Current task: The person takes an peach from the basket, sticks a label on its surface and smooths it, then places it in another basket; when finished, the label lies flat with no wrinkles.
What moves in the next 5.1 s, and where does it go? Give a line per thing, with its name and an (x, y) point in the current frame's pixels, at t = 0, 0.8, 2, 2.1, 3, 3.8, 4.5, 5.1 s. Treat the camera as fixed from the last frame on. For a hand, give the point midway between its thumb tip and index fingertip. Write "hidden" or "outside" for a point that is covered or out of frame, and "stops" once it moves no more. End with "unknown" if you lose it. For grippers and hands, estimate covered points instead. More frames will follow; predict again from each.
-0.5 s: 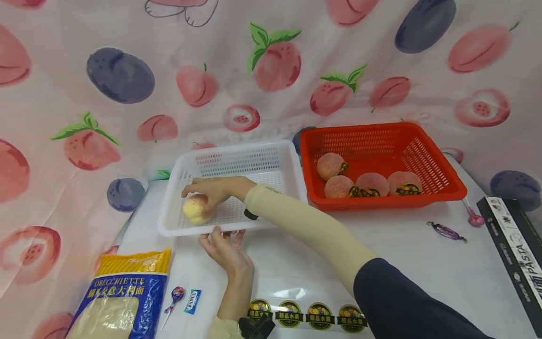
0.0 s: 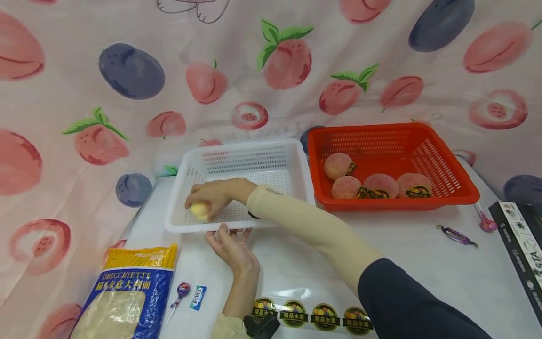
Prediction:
pink-yellow peach: (202, 207) (207, 206) (232, 200) (236, 199) (285, 212) (320, 238) (324, 252) (316, 242)
left hand: (223, 221) (222, 221) (225, 221) (224, 220) (223, 215) (233, 221) (295, 247) (298, 292)
right hand: (199, 214) (207, 212) (230, 206) (232, 205) (282, 222) (318, 242) (319, 253) (309, 242)

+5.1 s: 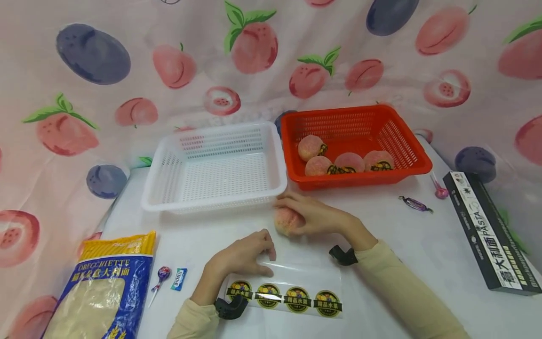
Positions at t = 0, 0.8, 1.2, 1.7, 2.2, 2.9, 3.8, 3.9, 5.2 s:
glossy sticker backing sheet: (285, 286) (307, 276) (310, 261) (318, 265) (320, 260) (325, 268) (321, 279) stops
round black-and-gold label: (240, 292) (270, 298) (290, 286) (287, 291) (290, 287) (297, 311) (291, 226) stops
left hand: (273, 266) (294, 260) (288, 262) (282, 274) (280, 275) (278, 272) (281, 229) (280, 230) (277, 220)
right hand: (282, 220) (314, 252) (316, 242) (287, 285) (292, 285) (302, 306) (301, 226) (302, 226) (304, 221)

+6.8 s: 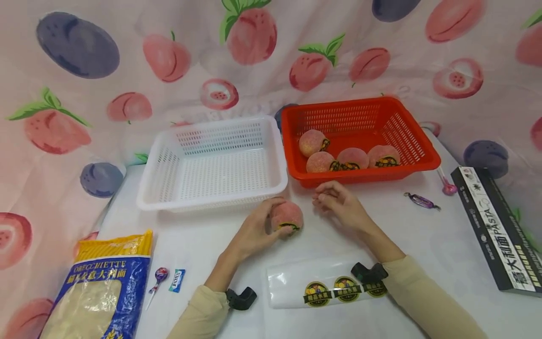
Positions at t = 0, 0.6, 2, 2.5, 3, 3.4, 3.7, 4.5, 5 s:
pink-yellow peach: (287, 218) (291, 220) (292, 223) (290, 222) (289, 223) (295, 227) (306, 212) (323, 153) (332, 137)
round black-and-gold label: (289, 227) (293, 229) (299, 229) (295, 228) (296, 227) (305, 230) (318, 214) (334, 154) (342, 139)
left hand: (290, 216) (298, 222) (304, 232) (298, 230) (297, 225) (302, 229) (313, 214) (331, 157) (338, 140)
right hand: (318, 197) (377, 174) (379, 170) stops

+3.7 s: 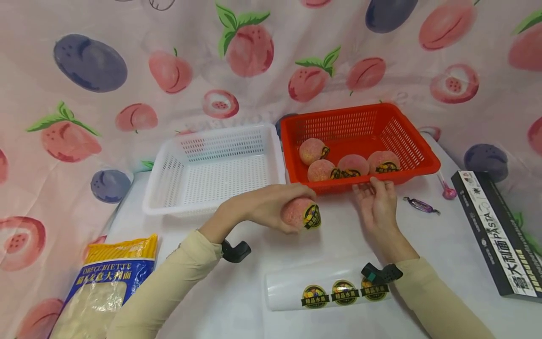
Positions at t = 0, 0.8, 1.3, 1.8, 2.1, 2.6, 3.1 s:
pink-yellow peach: (301, 215) (317, 157) (327, 142) (336, 136) (340, 136) (348, 132) (346, 135)
round black-and-gold label: (313, 217) (327, 158) (336, 144) (345, 137) (348, 137) (355, 133) (354, 135)
left hand: (308, 216) (324, 161) (333, 145) (343, 139) (347, 139) (353, 134) (352, 136)

